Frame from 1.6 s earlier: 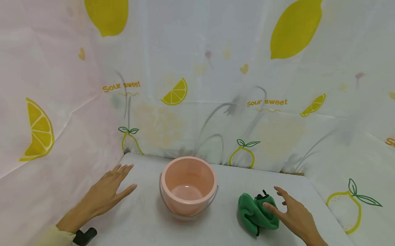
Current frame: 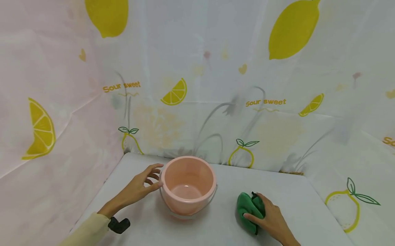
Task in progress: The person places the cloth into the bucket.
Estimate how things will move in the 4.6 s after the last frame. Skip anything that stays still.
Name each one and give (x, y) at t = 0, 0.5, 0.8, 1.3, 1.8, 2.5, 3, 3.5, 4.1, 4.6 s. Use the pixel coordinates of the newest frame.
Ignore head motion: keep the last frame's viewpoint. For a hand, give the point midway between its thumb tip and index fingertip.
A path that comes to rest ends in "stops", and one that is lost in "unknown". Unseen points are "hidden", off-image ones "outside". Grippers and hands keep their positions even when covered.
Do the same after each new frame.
green cloth: (251, 213) (248, 212) (246, 212) (246, 211) (246, 200) (240, 183) (222, 175) (200, 173) (182, 181) (184, 190)
right hand: (248, 204) (247, 207) (243, 206) (247, 206) (248, 193) (243, 176) (225, 168) (200, 165) (184, 174) (183, 176)

